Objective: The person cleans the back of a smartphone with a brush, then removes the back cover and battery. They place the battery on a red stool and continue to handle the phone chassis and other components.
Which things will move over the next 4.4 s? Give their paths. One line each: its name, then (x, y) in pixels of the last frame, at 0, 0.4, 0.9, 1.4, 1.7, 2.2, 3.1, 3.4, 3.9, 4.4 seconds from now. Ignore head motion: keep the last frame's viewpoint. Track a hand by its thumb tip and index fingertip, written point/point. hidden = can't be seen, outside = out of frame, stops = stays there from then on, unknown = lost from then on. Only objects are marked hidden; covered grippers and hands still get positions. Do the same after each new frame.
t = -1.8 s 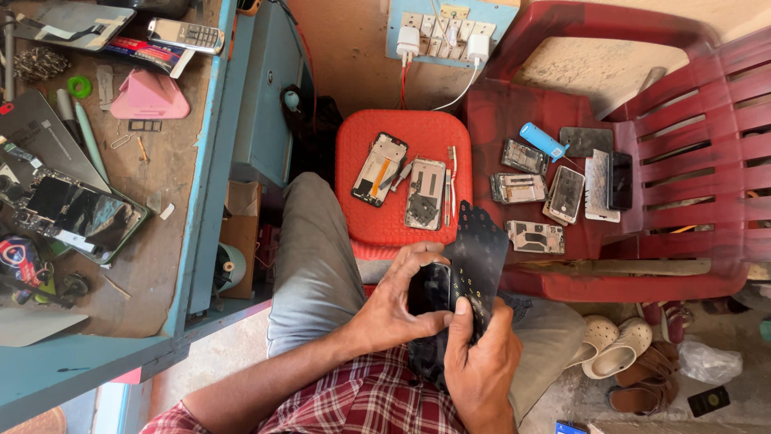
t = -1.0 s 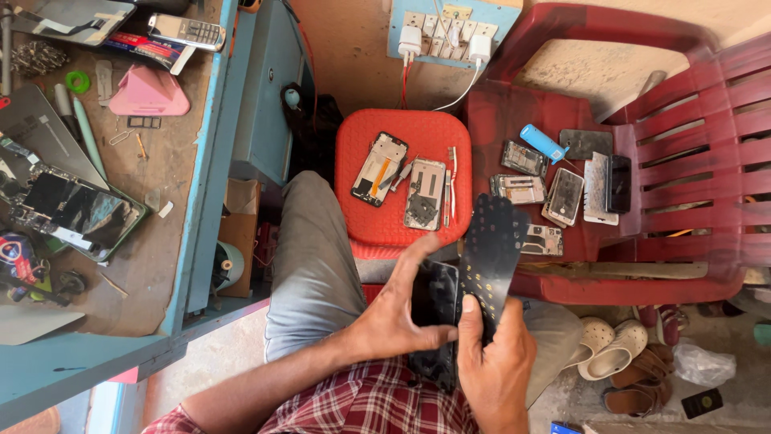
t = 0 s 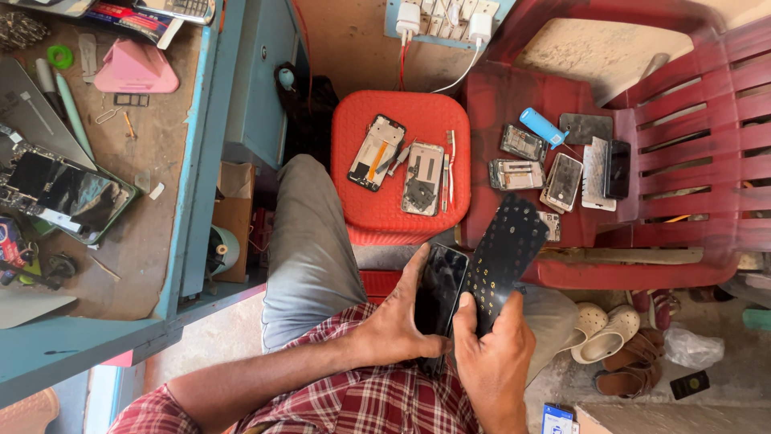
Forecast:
black smartphone with cracked screen: (440, 299) (434, 295) (434, 292) (416, 288) (404, 273) (396, 280) (427, 299) (422, 289) (435, 294) (439, 301)
thin black pry card with gold markings: (502, 259) (492, 273) (511, 263) (488, 284) (467, 300) (431, 315) (475, 322) (467, 328) (587, 304) (560, 292)
left hand: (447, 347)/(418, 246) (441, 337)/(415, 244) (444, 332)/(417, 239) (409, 307)/(421, 244) (407, 285)/(408, 240) (400, 275)/(404, 240) (435, 293)/(443, 259) (430, 282)/(430, 248) (434, 331)/(431, 243) (427, 339)/(435, 249)
right hand: (466, 296)/(486, 300) (457, 307)/(476, 293) (460, 299)/(471, 295) (433, 312)/(441, 302) (423, 332)/(436, 296) (400, 342)/(413, 324) (432, 351)/(438, 341) (433, 358)/(441, 344) (502, 330)/(504, 320) (493, 321)/(491, 314)

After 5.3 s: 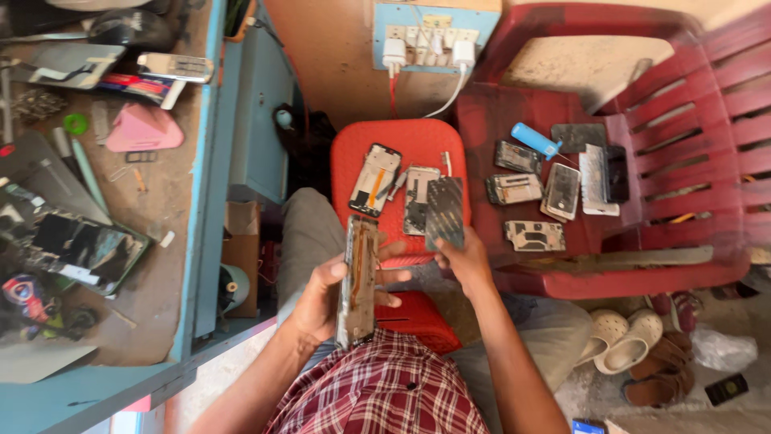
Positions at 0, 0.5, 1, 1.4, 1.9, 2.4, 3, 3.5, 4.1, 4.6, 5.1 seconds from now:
black smartphone with cracked screen: (359, 280) (368, 258) (391, 256) (399, 263) (405, 257) (410, 254) (412, 258) (416, 269) (425, 328) (426, 335) (425, 339)
left hand: (342, 264)/(386, 234) (345, 243)/(386, 210) (367, 248)/(381, 209) (339, 216)/(402, 206) (384, 218)/(405, 207) (410, 264)/(412, 213) (413, 274)/(411, 214) (410, 294)/(420, 236) (418, 358)/(424, 281) (418, 373)/(425, 284) (418, 380)/(423, 289)
right hand: (438, 242)/(446, 235) (427, 256)/(433, 244) (409, 303)/(399, 280) (461, 289)/(420, 277) (405, 312)/(437, 258) (424, 309)/(433, 268) (424, 309)/(436, 265) (418, 317)/(438, 273) (424, 380)/(445, 325) (426, 389)/(446, 327) (425, 394)/(446, 333)

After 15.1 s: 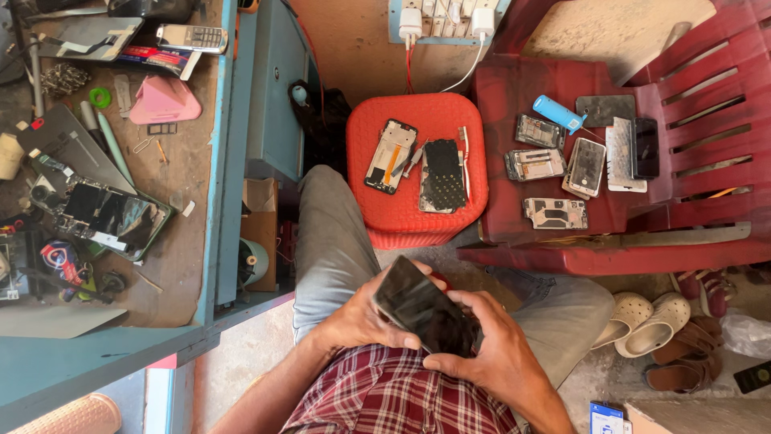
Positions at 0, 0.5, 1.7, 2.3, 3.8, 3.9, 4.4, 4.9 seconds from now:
black smartphone with cracked screen: (426, 311) (412, 317) (410, 324) (381, 304) (360, 262) (383, 252) (445, 221) (456, 203)
left hand: (414, 345)/(427, 270) (395, 359)/(412, 279) (391, 366)/(415, 286) (360, 341)/(375, 260) (356, 298)/(355, 225) (381, 285)/(374, 213) (439, 247)/(451, 208) (449, 229)/(463, 190)
right hand: (427, 363)/(452, 295) (454, 343)/(471, 286) (462, 302)/(461, 305) (473, 261)/(468, 270) (405, 254)/(408, 218) (403, 300)/(410, 230) (439, 275)/(463, 220) (449, 255)/(475, 203)

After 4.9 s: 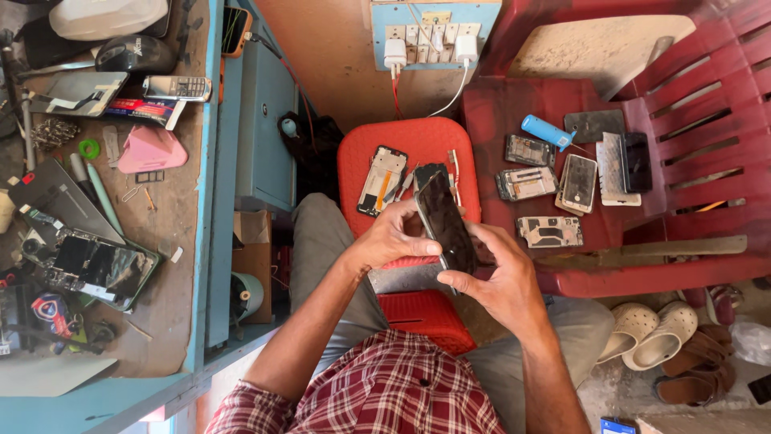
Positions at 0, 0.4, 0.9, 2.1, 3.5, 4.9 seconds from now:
left hand: (440, 253)/(454, 212) (440, 246)/(454, 203) (444, 239)/(460, 205) (440, 234)/(452, 206) (441, 237)/(453, 194) (440, 229)/(452, 186)
right hand: (441, 279)/(465, 225) (450, 273)/(474, 220) (455, 266)/(477, 215) (457, 272)/(478, 214) (458, 273)/(475, 216) (453, 269)/(475, 213)

